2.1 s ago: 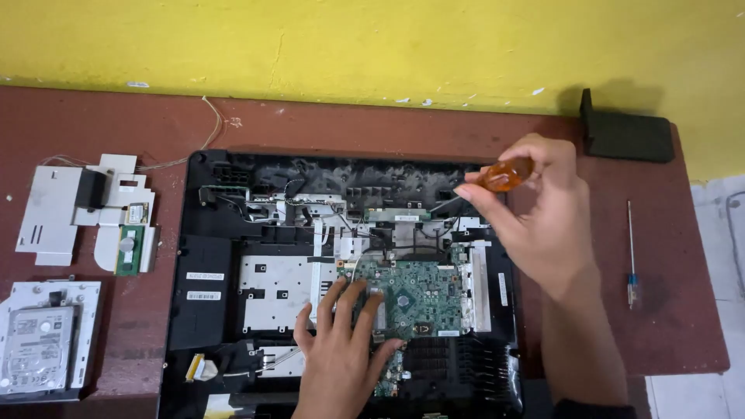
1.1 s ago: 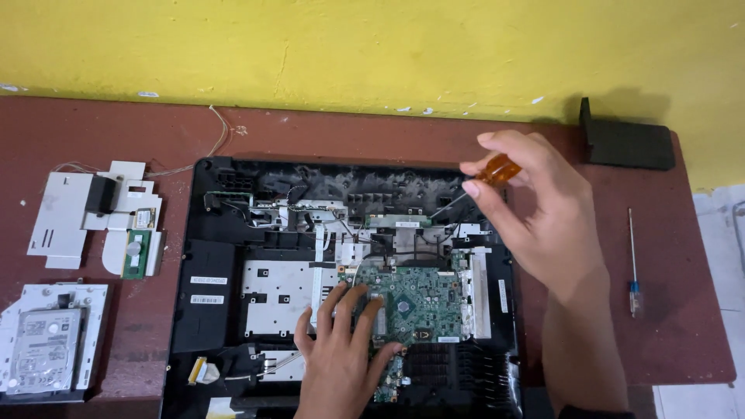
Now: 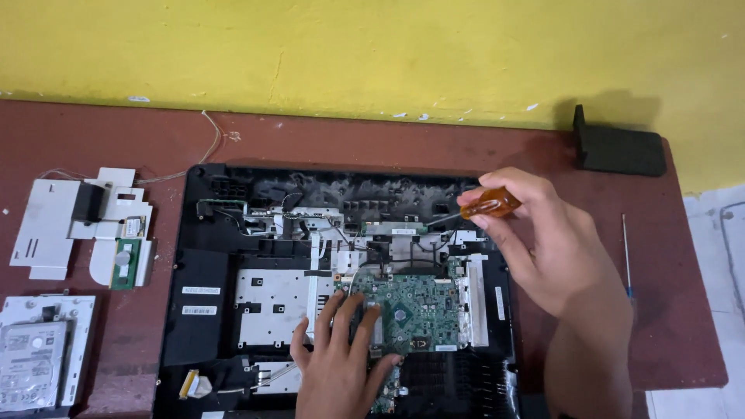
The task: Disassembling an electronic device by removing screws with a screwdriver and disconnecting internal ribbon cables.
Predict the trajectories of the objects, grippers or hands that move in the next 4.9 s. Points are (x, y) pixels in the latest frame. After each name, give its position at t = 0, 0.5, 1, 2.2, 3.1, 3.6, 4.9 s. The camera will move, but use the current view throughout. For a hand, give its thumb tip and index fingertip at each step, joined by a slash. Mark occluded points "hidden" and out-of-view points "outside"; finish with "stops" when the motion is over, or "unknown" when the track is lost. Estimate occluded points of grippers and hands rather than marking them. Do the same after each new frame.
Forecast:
orange-handled screwdriver: (475, 208) (489, 183) (500, 182) (500, 195) (536, 197) (575, 274) (526, 270)
thin black cable with white plug: (441, 247) (441, 247) (441, 247) (441, 247) (441, 247) (441, 247) (417, 246)
right hand: (485, 220)/(489, 178) (475, 193)/(510, 143) (492, 182)/(530, 156) (473, 203)/(523, 162) (528, 208)/(551, 182) (578, 301)/(596, 301) (426, 252)/(429, 243)

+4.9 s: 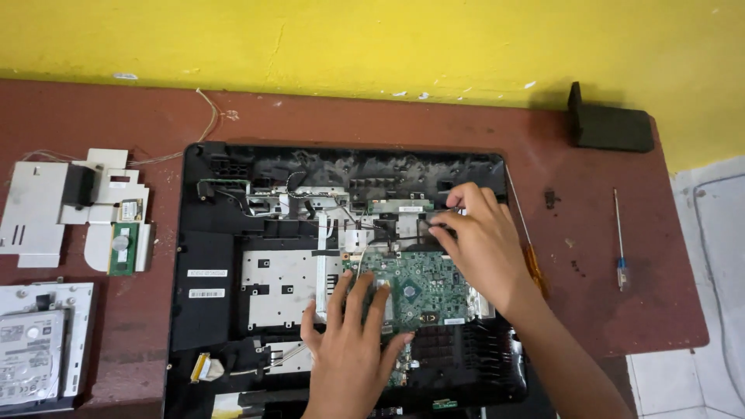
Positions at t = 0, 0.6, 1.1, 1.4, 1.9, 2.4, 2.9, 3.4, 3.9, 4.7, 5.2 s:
right hand: (433, 230)/(435, 221) (428, 228)/(436, 220) (428, 224)/(438, 221) (430, 226)/(441, 228) (431, 229)/(440, 231) (440, 221)/(443, 228) (443, 224)/(434, 223) (437, 217)/(434, 222) (435, 219)/(442, 221) (432, 212)/(436, 218) (435, 212)/(442, 228)

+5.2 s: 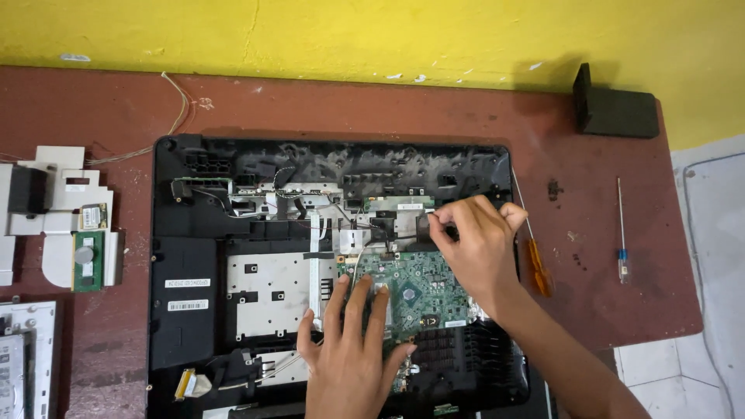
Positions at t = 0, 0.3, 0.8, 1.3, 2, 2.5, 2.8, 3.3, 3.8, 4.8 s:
left hand: (416, 343)/(380, 294) (415, 345)/(381, 295) (416, 345)/(381, 296) (416, 345)/(381, 295) (418, 345)/(384, 296) (384, 298)/(386, 281) (392, 300)/(390, 282) (426, 329)/(387, 289) (422, 337)/(388, 290) (420, 335)/(388, 289)
right hand: (437, 211)/(446, 229) (432, 211)/(442, 226) (436, 204)/(444, 231) (436, 205)/(444, 232) (432, 205)/(435, 218) (445, 206)/(444, 221) (453, 210)/(451, 225) (445, 205)/(450, 220) (439, 213)/(436, 198) (447, 218)/(443, 186)

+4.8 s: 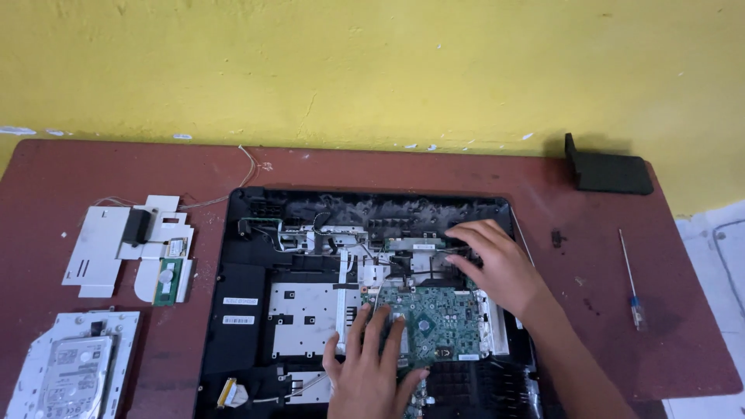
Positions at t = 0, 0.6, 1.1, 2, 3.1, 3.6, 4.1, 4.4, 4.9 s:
left hand: (429, 368)/(401, 323) (399, 364)/(377, 324) (242, 364)/(215, 330) (160, 360)/(183, 377) (175, 354)/(179, 319) (174, 350)/(177, 324) (163, 323)/(172, 310) (181, 348)/(176, 319) (189, 348)/(182, 317)
right hand: (450, 260)/(446, 233) (454, 277)/(444, 252) (448, 284)/(440, 246) (535, 325)/(538, 302) (512, 356)/(519, 333) (506, 351)/(513, 328) (509, 354)/(520, 325) (516, 353)/(534, 332) (513, 352)/(529, 331)

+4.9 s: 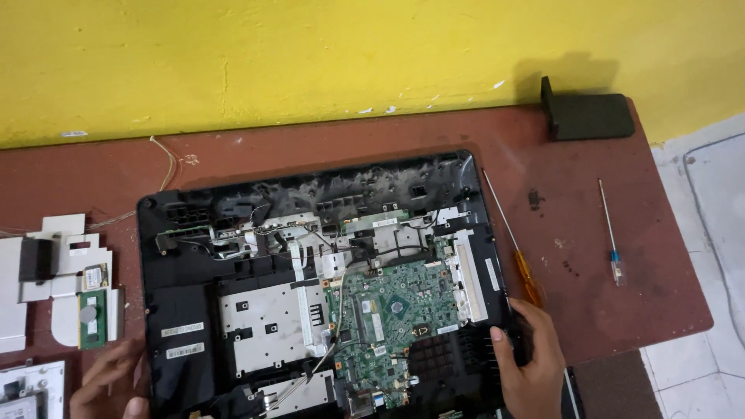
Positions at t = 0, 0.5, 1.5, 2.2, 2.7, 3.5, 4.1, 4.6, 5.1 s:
open black computer chassis: (324, 290) (324, 295) (330, 293) (330, 291) (333, 292) (338, 298) stops
left hand: (138, 394)/(120, 361) (144, 394)/(127, 360) (145, 394)/(143, 366) (171, 384)/(163, 359) (170, 382)/(159, 358) (172, 384)/(162, 361) (171, 384)/(160, 361) (172, 388)/(160, 366) (167, 396)/(159, 367)
right hand: (498, 329)/(512, 302) (490, 328)/(512, 292) (494, 328)/(523, 285) (490, 328)/(514, 289) (489, 331)/(512, 298) (430, 361)/(418, 328) (431, 359)/(421, 331) (430, 360)/(422, 334) (425, 369)/(417, 338)

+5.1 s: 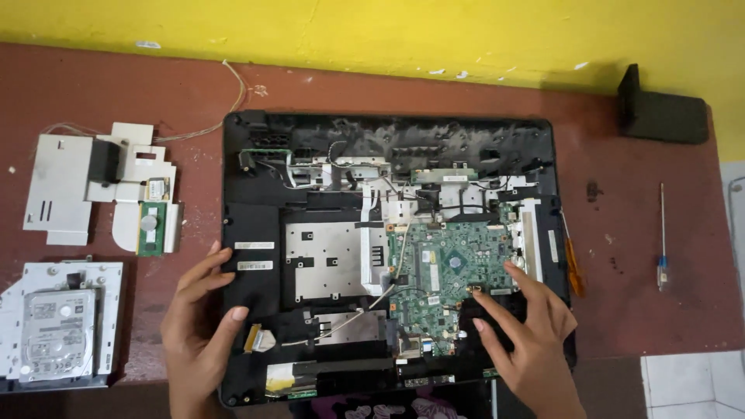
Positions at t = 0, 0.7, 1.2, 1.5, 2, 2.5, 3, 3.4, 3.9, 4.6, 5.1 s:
grey display cable with yellow connector: (370, 306) (369, 314) (359, 307) (359, 306) (362, 303) (372, 289) (383, 261) (358, 170) (350, 172) (344, 174) (320, 181)
left hand: (238, 305)/(231, 277) (236, 304)/(231, 278) (236, 304)/(228, 278) (238, 303)/(227, 277) (234, 307)/(227, 279) (308, 360)/(297, 314) (315, 334)/(314, 328) (247, 176)/(240, 172) (243, 173)/(225, 154) (251, 180)/(235, 158) (247, 179)/(237, 153)
right hand: (480, 323)/(474, 294) (420, 226)/(400, 231) (395, 225)/(392, 225) (405, 224)/(390, 225) (414, 223)/(387, 216) (430, 197)/(407, 196) (477, 193)/(460, 191) (464, 146)/(455, 139) (566, 161)/(555, 146) (570, 206)/(538, 198) (551, 209)/(538, 206)

